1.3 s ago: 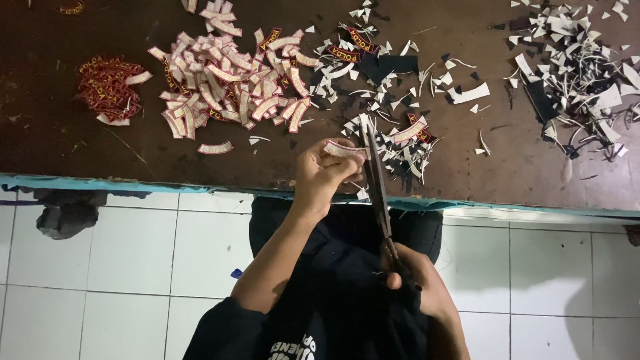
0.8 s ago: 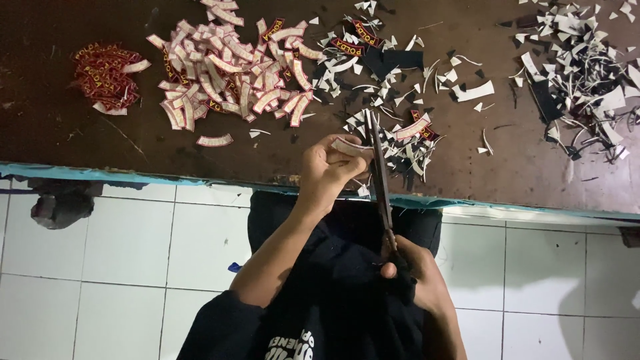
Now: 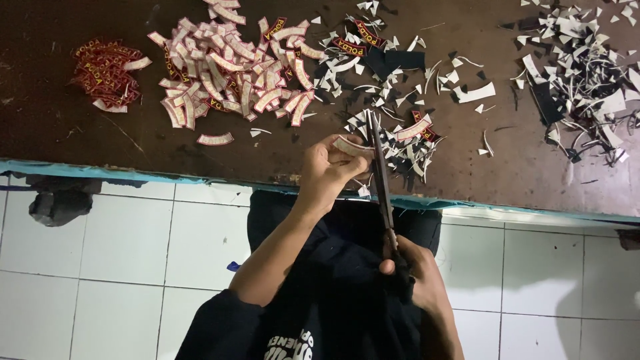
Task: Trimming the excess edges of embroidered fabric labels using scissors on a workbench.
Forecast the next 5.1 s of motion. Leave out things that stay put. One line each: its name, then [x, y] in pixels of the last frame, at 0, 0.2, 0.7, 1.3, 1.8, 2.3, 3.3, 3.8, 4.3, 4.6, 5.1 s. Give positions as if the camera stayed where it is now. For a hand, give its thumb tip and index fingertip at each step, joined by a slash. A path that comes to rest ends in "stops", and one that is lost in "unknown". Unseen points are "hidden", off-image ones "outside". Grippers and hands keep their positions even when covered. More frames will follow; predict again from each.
large metal scissors with black handles: [385, 202] [385, 202] [388, 201] [408, 201] [414, 208] [415, 208] [414, 212] [416, 211] [387, 223] [385, 221] [383, 219]
curved red embroidered label with white backing: [352, 148] [353, 148] [352, 148] [359, 167] [353, 169] [351, 166] [348, 166] [354, 139] [367, 152] [370, 164] [370, 160]
left hand: [368, 159]/[363, 145] [368, 160]/[364, 146] [370, 159]/[364, 149] [362, 169]/[363, 170] [359, 172]/[360, 169] [360, 167]/[360, 169] [357, 167]/[356, 171] [358, 155]/[359, 134] [365, 167]/[362, 154] [365, 176]/[366, 160] [366, 177]/[361, 161]
right hand: [384, 262]/[391, 265] [382, 260]/[390, 265] [380, 252]/[391, 263] [393, 261]/[395, 261] [402, 251]/[435, 251] [404, 254]/[440, 251] [405, 263]/[434, 262] [405, 277]/[400, 252] [404, 292]/[390, 284] [400, 291]/[388, 284] [395, 290]/[390, 283]

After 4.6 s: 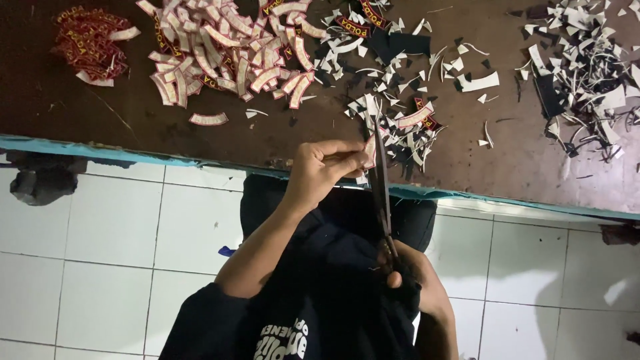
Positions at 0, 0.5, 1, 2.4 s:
curved red embroidered label with white backing: [371, 149] [371, 145] [371, 142] [389, 159]
left hand: [366, 162]/[366, 145] [366, 163]/[362, 146] [363, 162]/[359, 145] [381, 166]/[387, 161]

